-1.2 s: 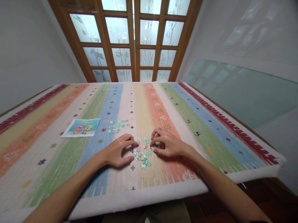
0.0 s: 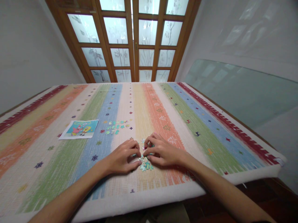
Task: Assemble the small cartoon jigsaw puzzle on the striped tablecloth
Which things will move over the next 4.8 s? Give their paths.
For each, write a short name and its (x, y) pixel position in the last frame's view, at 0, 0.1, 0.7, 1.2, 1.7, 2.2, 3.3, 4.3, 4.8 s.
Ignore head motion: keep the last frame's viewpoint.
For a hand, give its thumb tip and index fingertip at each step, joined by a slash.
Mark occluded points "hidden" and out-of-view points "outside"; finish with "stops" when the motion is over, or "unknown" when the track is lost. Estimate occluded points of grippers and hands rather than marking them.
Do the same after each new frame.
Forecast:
teal puzzle piece: (141, 159) (140, 158) (139, 154) (124, 134) (123, 136) (122, 132) stops
left hand: (141, 162)/(140, 161) (139, 160)/(140, 161) (139, 157)/(140, 160) (122, 135)/(123, 137) (123, 138)/(123, 140) (121, 135)/(122, 133) (137, 151)/(141, 150) (140, 156)/(146, 150) (141, 157)/(147, 151)
right hand: (148, 158)/(144, 158) (148, 157)/(144, 159) (149, 156)/(145, 158) (149, 157)/(146, 159) (149, 154)/(147, 156) (153, 142)/(153, 145) (159, 150)/(152, 148) (157, 148)/(155, 149) (158, 146)/(154, 146)

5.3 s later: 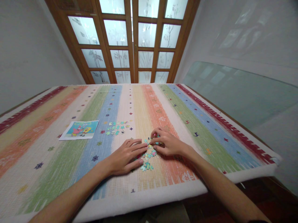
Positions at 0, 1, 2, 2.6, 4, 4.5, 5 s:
dark patterned puzzle piece: hidden (144, 146) (136, 139) (128, 133) stops
left hand: (142, 162)/(150, 152) (141, 155)/(148, 148) (135, 141)/(134, 140) (128, 136)/(127, 136) (142, 157)/(146, 154) (140, 157)/(148, 153) (141, 156)/(148, 153)
right hand: (154, 147)/(150, 147) (150, 142)/(150, 142) (147, 146)/(141, 141) (152, 139)/(149, 136) (156, 150)/(154, 150) (154, 151)/(152, 151) (153, 150)/(148, 152)

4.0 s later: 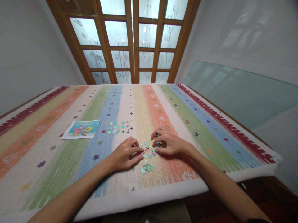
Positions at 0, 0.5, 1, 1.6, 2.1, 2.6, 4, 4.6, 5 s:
light blue puzzle piece: hidden hidden hidden hidden hidden (142, 154) (128, 142) (109, 137) (108, 137)
left hand: (143, 156)/(146, 153) (141, 156)/(148, 152) (141, 155)/(149, 152) (147, 171)/(147, 165) (144, 155)/(141, 157) (142, 154)/(143, 155) (126, 143)/(126, 144) (108, 138)/(105, 140) (123, 140)/(121, 142)
right hand: (157, 149)/(154, 150) (155, 150)/(152, 150) (154, 150)/(149, 151) (153, 164)/(151, 157) (150, 167)/(147, 163) (155, 170)/(148, 162) (159, 144)/(154, 145) (158, 146)/(157, 146) (161, 161)/(159, 157)

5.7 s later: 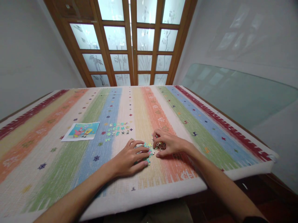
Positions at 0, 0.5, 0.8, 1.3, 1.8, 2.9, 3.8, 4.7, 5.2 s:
pale green puzzle piece: hidden hidden hidden (144, 149) (141, 149) (131, 143) (114, 140) stops
left hand: (147, 164)/(153, 157) (147, 162)/(150, 158) (145, 158)/(148, 157) (144, 153)/(146, 151) (141, 151)/(143, 150) (131, 145)/(130, 143) (114, 141)/(113, 141) (121, 140)/(122, 139) (143, 155)/(146, 151)
right hand: (157, 157)/(154, 150) (155, 151)/(154, 152) (150, 149)/(153, 151) (147, 149)/(148, 152) (157, 158)/(157, 153) (153, 150)/(153, 148) (155, 151)/(153, 150) (153, 150)/(153, 150) (147, 155)/(150, 150)

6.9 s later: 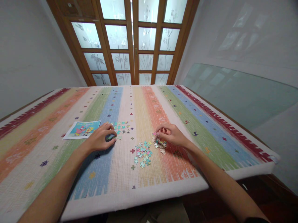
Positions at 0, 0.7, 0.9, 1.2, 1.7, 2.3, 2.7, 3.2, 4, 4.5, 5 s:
pastel puzzle piece: hidden hidden hidden hidden hidden (141, 147) (137, 144) (125, 137) hidden hidden hidden
blue and white puzzle piece: hidden hidden hidden hidden hidden (146, 146) (145, 145) (154, 136) (154, 140) (154, 137) (158, 142)
left hand: (116, 138)/(116, 138) (120, 138)/(121, 137) (130, 144)/(131, 143) (139, 153)/(139, 151) (142, 152)/(143, 148) (139, 148)/(140, 147) (134, 143)/(136, 145) (122, 139)/(122, 142) (135, 150)/(137, 152) (136, 150)/(139, 152) (136, 150)/(139, 152)
right hand: (157, 134)/(157, 135) (162, 146)/(161, 144) (161, 145)/(159, 143) (157, 149)/(156, 148) (150, 147)/(148, 150) (146, 148)/(145, 151) (146, 147)/(145, 148) (155, 137)/(155, 140) (154, 144)/(153, 143) (154, 138)/(154, 138) (160, 143)/(157, 143)

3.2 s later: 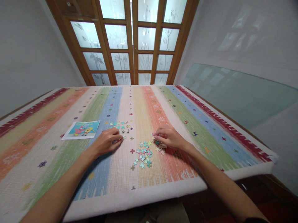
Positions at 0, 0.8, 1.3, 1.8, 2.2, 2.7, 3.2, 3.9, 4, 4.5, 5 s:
blue and white puzzle piece: (154, 136) (154, 141) (154, 137) (158, 142) (157, 142) hidden hidden hidden hidden hidden hidden
turquoise puzzle piece: hidden hidden hidden hidden hidden hidden (143, 151) (130, 134) stops
multicolored puzzle piece: hidden hidden hidden hidden hidden hidden (145, 148) (149, 138) (150, 137) (155, 132) (159, 131)
left hand: (121, 139)/(121, 143) (135, 150)/(136, 153) (136, 151)/(139, 152) (136, 150)/(139, 152) (136, 151)/(139, 152) (140, 150)/(143, 147) (143, 153)/(143, 152) (128, 136)/(127, 138) (128, 136)/(127, 139) (130, 138)/(129, 136) (128, 137)/(128, 135)
right hand: (154, 137)/(155, 140) (154, 144)/(153, 143) (154, 138)/(153, 138) (160, 143)/(157, 143) (160, 143)/(158, 143) (151, 149)/(152, 147) (143, 151)/(148, 150) (151, 139)/(150, 140) (151, 139)/(151, 139) (156, 132)/(156, 133) (159, 130)/(159, 131)

